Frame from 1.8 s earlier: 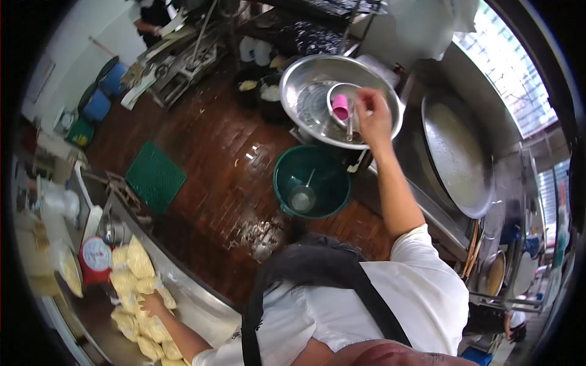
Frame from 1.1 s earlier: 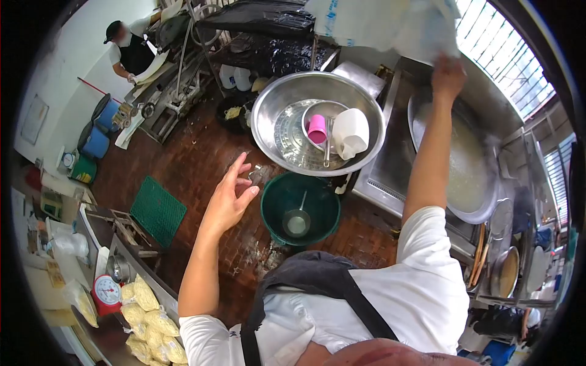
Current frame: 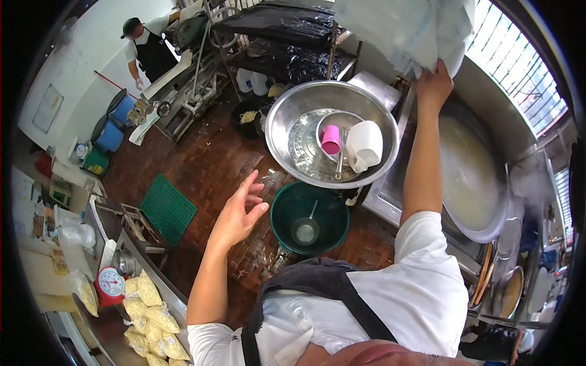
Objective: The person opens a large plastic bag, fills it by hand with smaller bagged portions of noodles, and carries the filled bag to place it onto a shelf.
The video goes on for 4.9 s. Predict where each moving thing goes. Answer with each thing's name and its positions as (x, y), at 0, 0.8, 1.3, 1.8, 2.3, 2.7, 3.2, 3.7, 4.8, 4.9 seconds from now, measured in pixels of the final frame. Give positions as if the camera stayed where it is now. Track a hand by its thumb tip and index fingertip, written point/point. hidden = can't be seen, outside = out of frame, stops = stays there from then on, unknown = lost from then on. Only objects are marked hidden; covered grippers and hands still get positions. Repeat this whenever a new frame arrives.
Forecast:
large translucent plastic bag: (440, 46) (434, 43) (418, 52) (404, 49) (296, 181) (263, 244) (211, 294) (187, 329) (159, 285) (159, 282)
left hand: (266, 206)/(255, 173) (268, 210)/(260, 181) (259, 223)/(253, 199) (265, 225)/(260, 204) (265, 208)/(266, 205) (224, 252)/(231, 243) (182, 332)/(180, 324) (176, 365)/(177, 362) (139, 305)/(137, 300) (140, 303)/(136, 299)
right hand: (420, 67)/(429, 58) (440, 61)/(440, 56) (438, 58)/(439, 51) (410, 62)/(411, 57) (263, 247)/(255, 242) (258, 233)/(253, 232) (202, 280)/(201, 278) (144, 313)/(145, 312) (132, 273)/(137, 271) (133, 269)/(138, 268)

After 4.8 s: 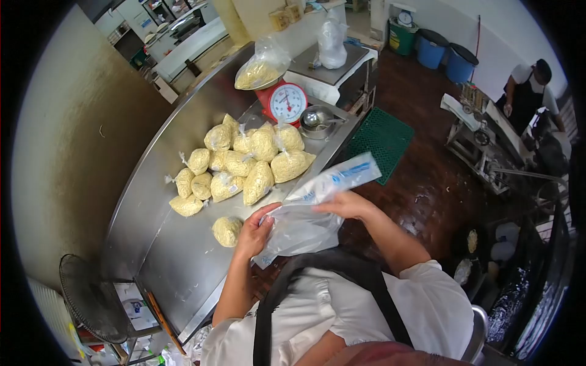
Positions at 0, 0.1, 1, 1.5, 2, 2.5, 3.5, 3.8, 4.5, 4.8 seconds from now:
large translucent plastic bag: (304, 220) (307, 215) (303, 202) (232, 235) (200, 247) (196, 183) (231, 209) stops
small bag of noodles: (227, 231) (227, 231) (227, 231) (229, 228) (231, 225) (231, 207) hidden hidden hidden hidden
left hand: (272, 220)/(278, 210) (275, 218)/(280, 207) (239, 202)/(242, 203) (194, 253)/(192, 246) (163, 266)/(163, 264) (159, 201)/(162, 211) (191, 201)/(185, 188) (315, 165)/(309, 143) (368, 99)/(364, 92) (399, 70)/(398, 65)
right hand: (317, 207)/(319, 205) (321, 198)/(323, 201) (342, 181)/(344, 182) (203, 233)/(191, 217) (222, 233)/(217, 211) (215, 199)/(213, 197) (258, 215)/(256, 205) (367, 183)/(363, 174) (409, 105)/(405, 102) (418, 82)/(414, 81)

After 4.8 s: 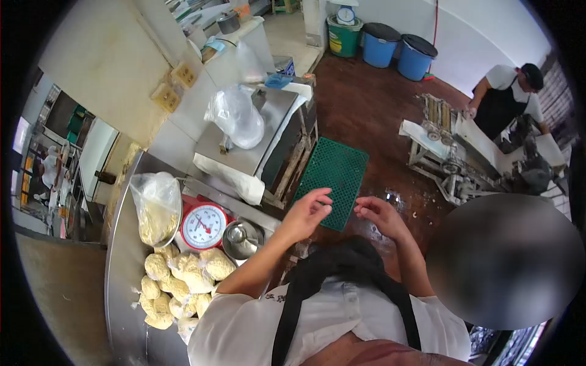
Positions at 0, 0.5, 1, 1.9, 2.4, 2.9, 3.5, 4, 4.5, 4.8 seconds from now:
large translucent plastic bag: (187, 330) (187, 330) (187, 330) (191, 338) (184, 363) outside outside outside outside outside
small bag of noodles: hidden hidden hidden (190, 330) (184, 349) (189, 359) (188, 358) (187, 357) stops
small bag of noodles: (181, 307) (181, 307) (181, 307) (181, 307) (181, 307) (181, 310) outside outside outside hidden
small bag of noodles: (149, 287) (149, 287) (149, 287) (149, 287) (149, 287) (149, 287) (149, 287) (147, 287) (151, 334) outside
left hand: (328, 210)/(329, 191) (346, 140)/(341, 128) (301, 204)/(289, 196) (191, 355)/(189, 355) outside outside outside outside outside outside
right hand: (362, 210)/(357, 202) (364, 123)/(358, 121) (297, 172)/(289, 173) (224, 341)/(222, 338) (188, 328)/(182, 325) (180, 315)/(177, 308) outside (144, 299)/(139, 290) (137, 333)/(138, 332) outside

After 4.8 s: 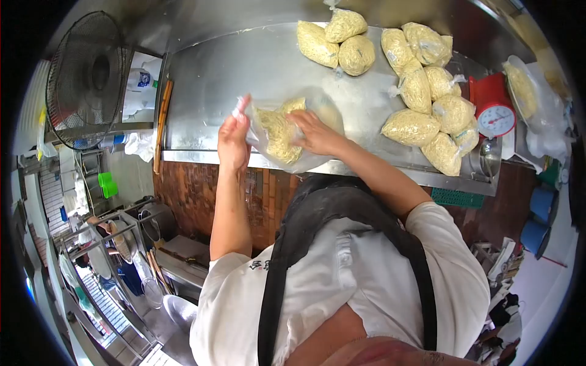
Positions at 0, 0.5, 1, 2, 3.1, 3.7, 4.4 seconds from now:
large translucent plastic bag: (291, 133) (308, 152) (402, 143) (419, 145) (347, 96) (361, 107) (378, 129)
small bag of noodles: (282, 133) (306, 135) hidden hidden hidden hidden hidden
small bag of noodles: (453, 113) (453, 113) (453, 113) (453, 113) (274, 120) (307, 98) hidden
small bag of noodles: (415, 89) (415, 89) (415, 89) (415, 89) (412, 81) (425, 101) (359, 119)
left hand: (243, 112)/(250, 100) (222, 83)/(231, 91) (287, 73)/(323, 66) (258, 91)/(305, 85) (226, 102)/(250, 97) (266, 68)/(288, 68) (328, 61)/(353, 74)
right hand: (293, 130)/(291, 118) (381, 125)/(385, 122) (408, 134)/(419, 129) (368, 140)/(364, 136) (401, 83)/(423, 73) (445, 95)/(434, 82) (407, 127)/(411, 106)

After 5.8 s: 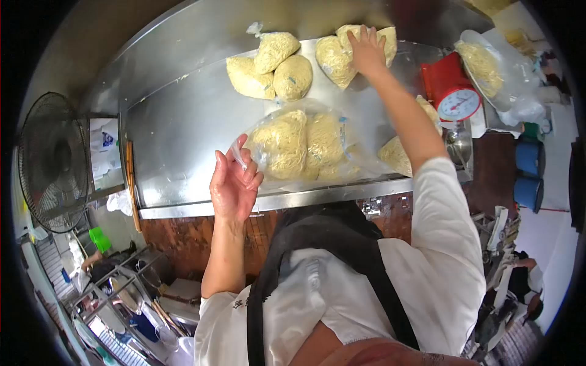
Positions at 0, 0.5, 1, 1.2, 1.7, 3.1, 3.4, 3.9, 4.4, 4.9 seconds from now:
large translucent plastic bag: (307, 145) (308, 153) (302, 174) (298, 180) (327, 173) (297, 177) (301, 178) (312, 178) (304, 178) (300, 179)
small bag of noodles: (359, 40) (390, 50) (312, 165) (311, 204) (369, 206) stops
small bag of noodles: (396, 156) (396, 156) (396, 156) (396, 156) (396, 156) (311, 148) (326, 165) (339, 170) (334, 171) (334, 170)
left hand: (213, 151)/(247, 136) (210, 145)/(242, 136) (207, 137)/(237, 137) (213, 153)/(237, 153) (265, 171)/(285, 150) (223, 159)/(254, 146) (224, 166)/(250, 150) (237, 165)/(261, 154) (223, 164)/(247, 150) (239, 192)/(254, 182)
right hand: (356, 54)/(357, 34) (402, 18)/(404, 15) (323, 161)/(315, 145) (344, 156)/(347, 135) (392, 170)/(393, 150) (323, 149)/(321, 134) (356, 146)/(371, 126) (376, 154)/(382, 138) (360, 145)/(376, 118) (344, 158)/(351, 140)

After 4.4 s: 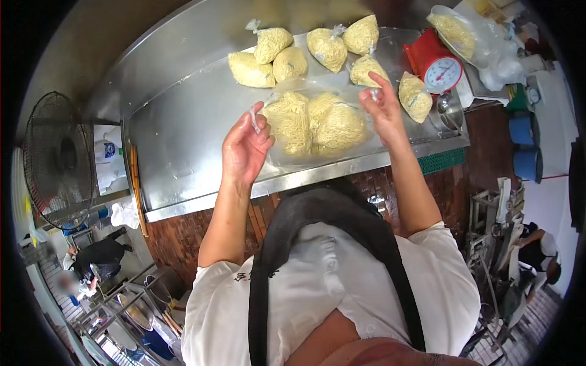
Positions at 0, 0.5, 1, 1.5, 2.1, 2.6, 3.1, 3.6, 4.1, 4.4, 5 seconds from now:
large translucent plastic bag: (315, 124) (311, 129) (305, 117) (304, 113) (295, 140) (296, 138) (294, 134) (294, 137) (296, 134) (281, 132) (272, 142)
small bag of noodles: (369, 71) (369, 71) (360, 64) (391, 72) (272, 112) (279, 107) (262, 113) (275, 115) (262, 121) (253, 117) (226, 140)
small bag of noodles: (340, 127) (339, 128) (337, 115) (335, 113) (323, 139) (325, 133) (321, 136) (324, 142) (313, 135) (308, 141) (298, 156)
left hand: (241, 111)/(262, 104) (257, 138)/(270, 131) (228, 125)/(246, 113) (242, 122)/(250, 108) (232, 133)/(246, 118) (239, 121)/(246, 107) (232, 123)/(240, 107) (252, 147)/(253, 121) (235, 136)/(244, 115) (234, 150)/(239, 130) (235, 170)/(236, 149)
right hand: (359, 94)/(369, 73) (347, 113)/(350, 96) (357, 78)/(368, 54) (403, 69)/(392, 68) (283, 118)/(276, 94) (292, 110)/(287, 84) (305, 97)/(288, 77) (299, 106)/(293, 85) (352, 90)/(349, 70) (326, 112)/(323, 94) (309, 136)/(305, 125)

